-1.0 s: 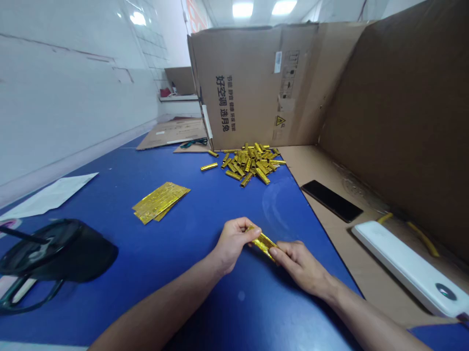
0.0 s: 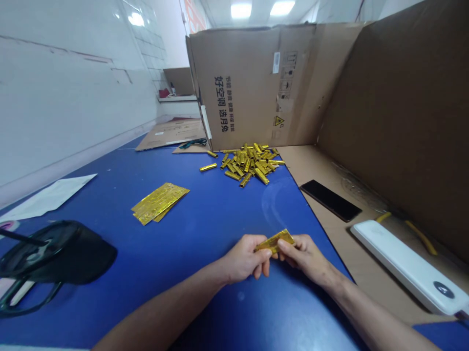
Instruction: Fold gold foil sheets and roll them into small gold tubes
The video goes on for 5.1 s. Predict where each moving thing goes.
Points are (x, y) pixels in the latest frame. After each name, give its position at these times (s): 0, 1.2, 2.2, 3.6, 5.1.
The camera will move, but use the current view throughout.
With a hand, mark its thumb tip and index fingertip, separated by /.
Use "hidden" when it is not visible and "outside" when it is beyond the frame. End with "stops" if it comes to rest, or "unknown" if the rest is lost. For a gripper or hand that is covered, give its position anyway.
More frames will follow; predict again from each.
gold foil sheet: (275, 242) (269, 249) (260, 250) (277, 239) (273, 243)
left hand: (273, 251)/(274, 257) (266, 243)/(267, 251) (264, 230)/(258, 232) (276, 254)/(270, 255) (263, 239)/(265, 244)
right hand: (279, 241)/(282, 259) (273, 244)/(281, 260) (265, 258)/(278, 273) (272, 247)/(277, 268) (277, 236)/(280, 248)

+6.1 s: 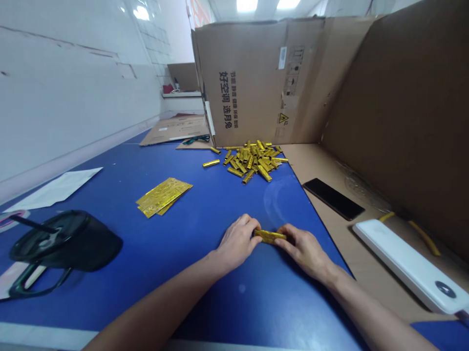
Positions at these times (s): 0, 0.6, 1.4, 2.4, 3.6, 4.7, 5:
gold foil sheet: (269, 236) (270, 233) (269, 234) (273, 241) (273, 242) (270, 249) (272, 256)
left hand: (259, 237)/(260, 232) (256, 239)/(260, 240) (257, 237)/(258, 243) (264, 235)/(265, 231) (268, 235)/(265, 230) (264, 238)/(263, 239) (266, 245)/(269, 249)
right hand: (278, 238)/(277, 238) (281, 242)/(277, 242) (281, 236)/(281, 242) (279, 236)/(277, 237) (280, 236)/(275, 234) (276, 241)/(276, 251) (271, 249)/(282, 264)

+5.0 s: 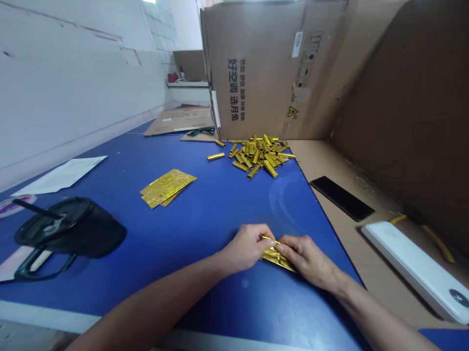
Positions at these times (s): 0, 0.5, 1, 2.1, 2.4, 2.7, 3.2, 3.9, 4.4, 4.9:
gold foil sheet: (276, 253) (276, 248) (281, 242) (277, 244) (279, 252) (278, 245) (277, 241) (272, 240) stops
left hand: (271, 242)/(273, 246) (268, 235)/(268, 238) (272, 226)/(269, 238) (272, 234)/(270, 239) (273, 241)/(272, 245) (272, 234)/(270, 239) (267, 233)/(268, 236) (265, 234)/(267, 235) (272, 246)/(268, 244) (266, 235)/(270, 236)
right hand: (276, 246)/(287, 261) (281, 240)/(285, 255) (287, 237)/(291, 250) (282, 241)/(281, 246) (281, 242)/(282, 256) (284, 237)/(278, 245) (286, 231)/(287, 241) (282, 247)/(281, 250) (282, 244)/(278, 250) (282, 238)/(281, 243)

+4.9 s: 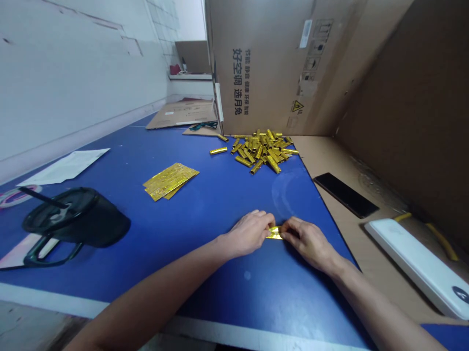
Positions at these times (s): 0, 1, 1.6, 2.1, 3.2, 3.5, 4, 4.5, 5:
gold foil sheet: (274, 232) (277, 231) (276, 231) (275, 233) (284, 233) (283, 235) (274, 232) stops
left hand: (269, 230)/(272, 230) (269, 230)/(275, 228) (268, 231)/(269, 229) (263, 230)/(266, 232) (268, 248)/(279, 237) (267, 249)/(279, 238) (256, 229)/(266, 229) (267, 235)/(265, 233) (266, 234)/(266, 230)
right hand: (284, 232)/(283, 237) (284, 226)/(281, 220) (285, 228)/(283, 225) (289, 230)/(288, 237) (281, 232)/(284, 207) (286, 228)/(281, 212) (286, 232)/(279, 227) stops

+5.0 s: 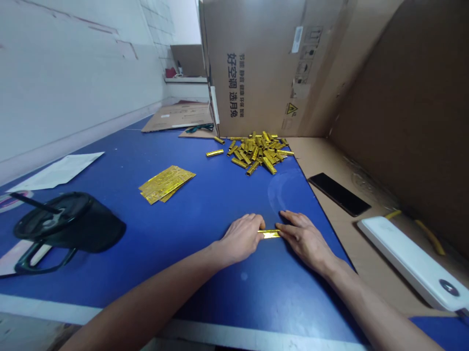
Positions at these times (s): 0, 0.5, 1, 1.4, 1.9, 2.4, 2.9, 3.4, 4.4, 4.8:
gold foil sheet: (270, 234) (272, 224) (277, 221) (280, 219) (276, 222) (274, 222) (271, 223) (282, 235) (282, 229) (279, 215)
left hand: (262, 234)/(262, 231) (261, 221)/(264, 222) (269, 218)/(274, 214) (269, 217)/(276, 213) (268, 215)/(271, 216) (275, 219)/(271, 202) (280, 218)/(272, 222) (280, 244)/(282, 250) (273, 232)/(273, 238) (276, 228)/(273, 211)
right hand: (282, 231)/(276, 226) (284, 225)/(278, 223) (289, 221)/(285, 216) (292, 221)/(289, 214) (291, 218)/(285, 219) (279, 232)/(279, 246) (277, 234)/(278, 250) (290, 226)/(298, 242) (293, 218)/(295, 253) (284, 231)/(286, 243)

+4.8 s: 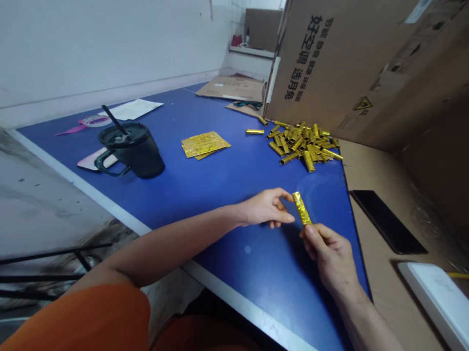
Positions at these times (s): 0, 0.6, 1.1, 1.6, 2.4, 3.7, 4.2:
gold foil sheet: (303, 211) (292, 220) (293, 222) (290, 224) (290, 222) (303, 223) (303, 233)
left hand: (295, 221)/(297, 204) (292, 212)/(290, 218) (293, 211)/(290, 218) (295, 220)/(291, 226) (296, 206)/(284, 215) (296, 216)/(287, 228) (301, 225)/(293, 238)
right hand: (303, 228)/(299, 240) (298, 235)/(303, 252) (297, 234)/(297, 250) (290, 235)/(291, 252) (291, 235)/(294, 254) (313, 228)/(313, 251) (310, 225)/(305, 254)

